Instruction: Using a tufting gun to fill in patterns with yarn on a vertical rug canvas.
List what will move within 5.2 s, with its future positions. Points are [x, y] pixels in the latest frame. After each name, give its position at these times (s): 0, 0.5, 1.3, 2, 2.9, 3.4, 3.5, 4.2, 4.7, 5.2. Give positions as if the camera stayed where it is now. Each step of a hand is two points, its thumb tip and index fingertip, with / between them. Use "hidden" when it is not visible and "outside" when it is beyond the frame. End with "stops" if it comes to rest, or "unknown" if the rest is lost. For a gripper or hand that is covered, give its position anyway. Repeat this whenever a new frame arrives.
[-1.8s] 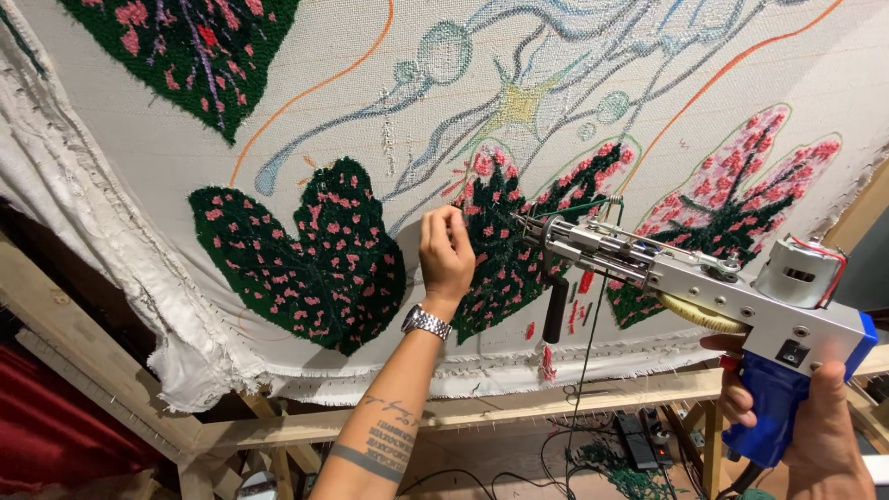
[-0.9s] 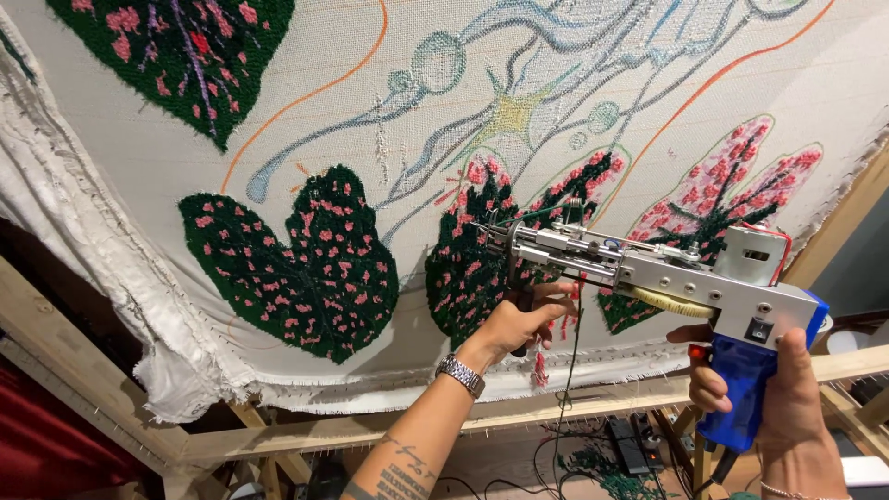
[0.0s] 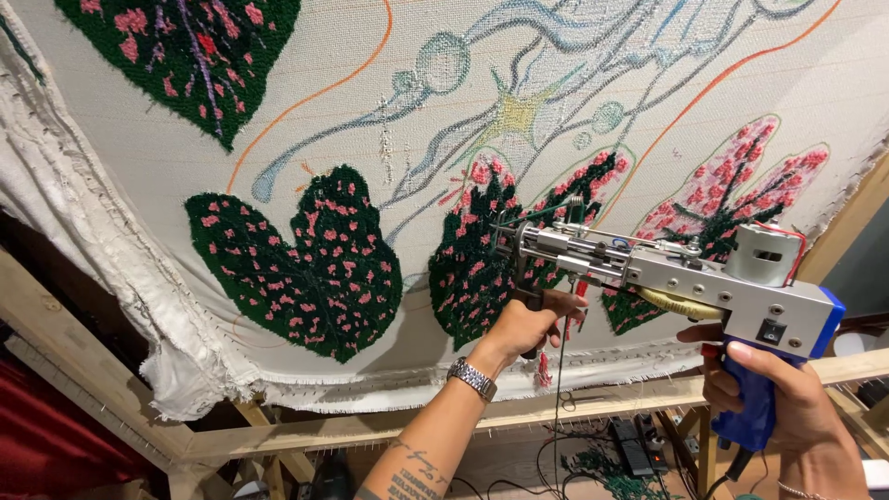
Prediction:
silver and blue tufting gun: [715, 294] [686, 288] [669, 287] [629, 284] [617, 284] [627, 278] [630, 275] [694, 289] [714, 291] [710, 289]
dark green yarn strand: [564, 333] [544, 340] [542, 340] [526, 336] [525, 327] [528, 324] [528, 324] [586, 319] [588, 326] [579, 330]
left hand: [563, 309]/[582, 302] [544, 314]/[561, 316] [544, 308]/[555, 300] [533, 274]/[531, 273] [518, 262]/[521, 264] [522, 256]/[526, 255] [521, 252]/[527, 248] [563, 290]/[573, 269] [570, 295]/[579, 272] [570, 292]/[566, 263]
right hand: [735, 350]/[696, 341] [704, 340]/[685, 333] [684, 336]/[663, 333] [625, 325]/[625, 328] [612, 328]/[602, 325] [620, 321]/[611, 319] [624, 317]/[621, 317] [711, 346]/[683, 329] [738, 350]/[708, 334] [731, 346]/[690, 332]

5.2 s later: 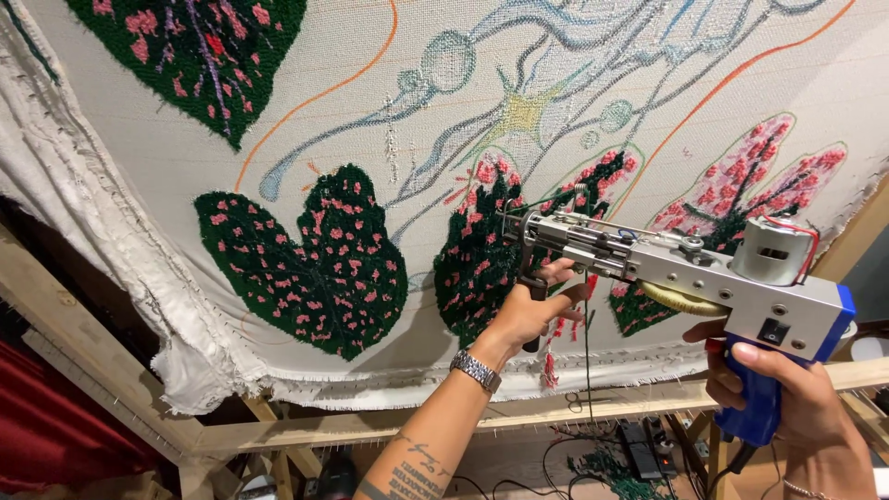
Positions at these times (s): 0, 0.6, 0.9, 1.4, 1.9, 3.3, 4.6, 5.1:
silver and blue tufting gun: [722, 292] [686, 288] [677, 284] [647, 278] [632, 279] [722, 298] [742, 294] [735, 295]
dark green yarn strand: [586, 331] [568, 339] [563, 338] [555, 328] [555, 324] [631, 331] [660, 320] [659, 322]
left hand: [578, 292]/[574, 262] [556, 303]/[573, 300] [556, 300]/[565, 296] [547, 278]/[554, 282] [542, 265]/[545, 264] [580, 303]/[603, 281] [487, 234]/[482, 234] [481, 263]/[453, 261]
right hand: [743, 351]/[701, 335] [700, 344]/[670, 335] [686, 337]/[664, 334] [639, 325]/[629, 323] [623, 325]/[613, 327] [739, 357]/[718, 354] [769, 357]/[716, 342] [766, 358]/[710, 345]

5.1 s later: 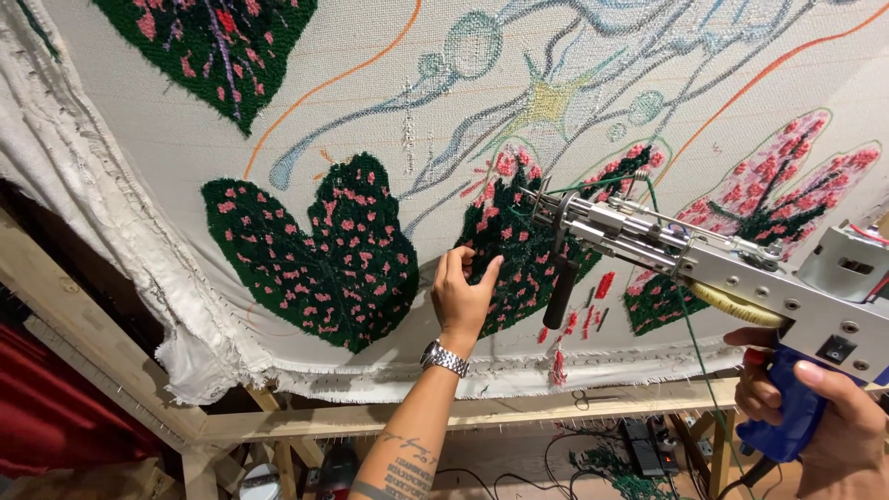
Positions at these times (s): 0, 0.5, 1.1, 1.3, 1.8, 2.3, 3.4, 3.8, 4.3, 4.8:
silver and blue tufting gun: [772, 301] [776, 304] [778, 302] [783, 302] [781, 306] [777, 305] [778, 301] [765, 285] [771, 299] [796, 307]
dark green yarn strand: [688, 326] [685, 326] [688, 325] [692, 326] [690, 327] [680, 325] [658, 340] [643, 343] [641, 350] [645, 353]
left hand: [500, 260]/[470, 257] [467, 252]/[463, 255] [522, 222]/[519, 210] [528, 242]/[525, 236] [508, 219]/[495, 209] [492, 221]/[484, 221] [610, 319]/[621, 285] [612, 326]/[609, 288] [628, 329]/[643, 325] [613, 340]/[634, 325]
right hand: [807, 370]/[741, 352] [812, 374]/[740, 347] [812, 372]/[745, 348] [824, 374]/[754, 351] [820, 377]/[750, 355] [818, 380]/[743, 350] [838, 365]/[774, 331] [829, 345]/[767, 323] [831, 362]/[775, 348] [833, 373]/[790, 361]

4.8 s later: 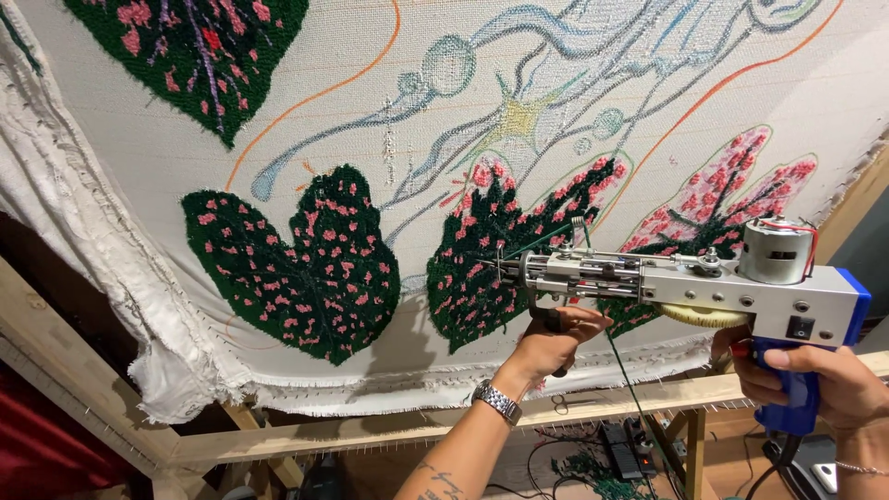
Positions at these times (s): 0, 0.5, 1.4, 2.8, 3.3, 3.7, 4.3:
silver and blue tufting gun: [739, 297] [754, 298] [776, 291] [770, 293] [770, 293] [774, 293] [777, 289]
dark green yarn strand: [613, 347] [595, 356] [603, 348] [612, 347] stops
left hand: [583, 337]/[601, 321] [600, 346]/[586, 339] [608, 340]/[617, 341] [615, 328]/[632, 315] [616, 326]/[631, 315] [610, 326]/[632, 314] [605, 306]/[626, 303]
right hand: [774, 356]/[739, 349] [791, 354]/[744, 341] [823, 353]/[758, 346] [814, 352]/[755, 349] [815, 356]/[753, 347] [814, 355]/[741, 341] [836, 357]/[746, 344]

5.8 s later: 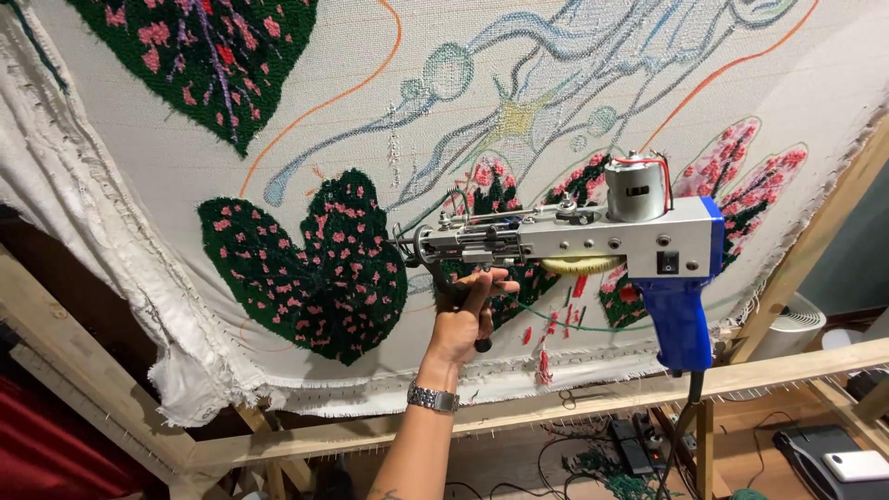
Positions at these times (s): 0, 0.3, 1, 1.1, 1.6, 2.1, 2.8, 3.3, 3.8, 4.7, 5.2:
silver and blue tufting gun: [608, 247] [600, 260] [557, 249] [562, 240] [622, 247] [688, 276] [716, 294] [737, 293] stops
dark green yarn strand: hidden [722, 153] [501, 383] [495, 373] [486, 373] [530, 360] [550, 355] [566, 346] stops
left hand: [481, 273]/[503, 276] [474, 281]/[497, 284] [429, 284]/[451, 280] [434, 281]/[456, 276] [486, 285]/[505, 282] [543, 288]/[555, 288] [568, 309]/[575, 308] [498, 245]/[503, 228] [498, 243]/[499, 231] [492, 242]/[498, 243] [487, 239]/[479, 232]

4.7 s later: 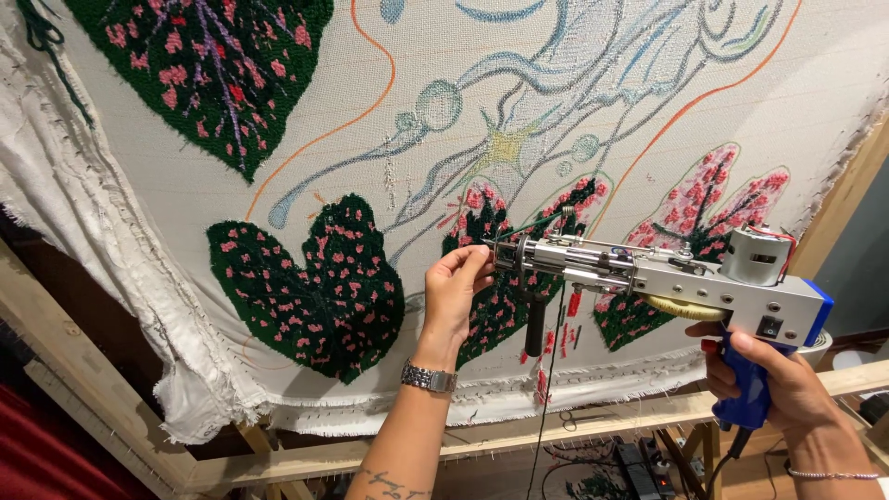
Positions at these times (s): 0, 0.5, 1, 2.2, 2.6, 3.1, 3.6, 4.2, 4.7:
silver and blue tufting gun: [711, 294] [712, 294] [716, 290] [652, 313] [630, 306] [621, 305] [597, 304] [565, 322] [570, 310]
dark green yarn strand: [554, 347] [554, 345] [554, 347] [532, 375] [519, 367] [513, 365] [506, 363] [482, 366] [501, 362]
left hand: [480, 249]/[486, 250] [476, 246]/[468, 240] [467, 259]/[454, 244] [547, 314]/[540, 322] [531, 308]/[530, 318] [527, 303]/[518, 316] [519, 297]/[515, 307] [492, 304]/[486, 317] [496, 298]/[489, 303]
right hand: [737, 335]/[696, 333] [737, 336]/[694, 333] [742, 335]/[698, 331] [667, 353]/[658, 353] [642, 343]/[636, 352] [628, 337]/[628, 347] [595, 337]/[598, 345] [553, 363]/[553, 360] [566, 357]/[563, 359]

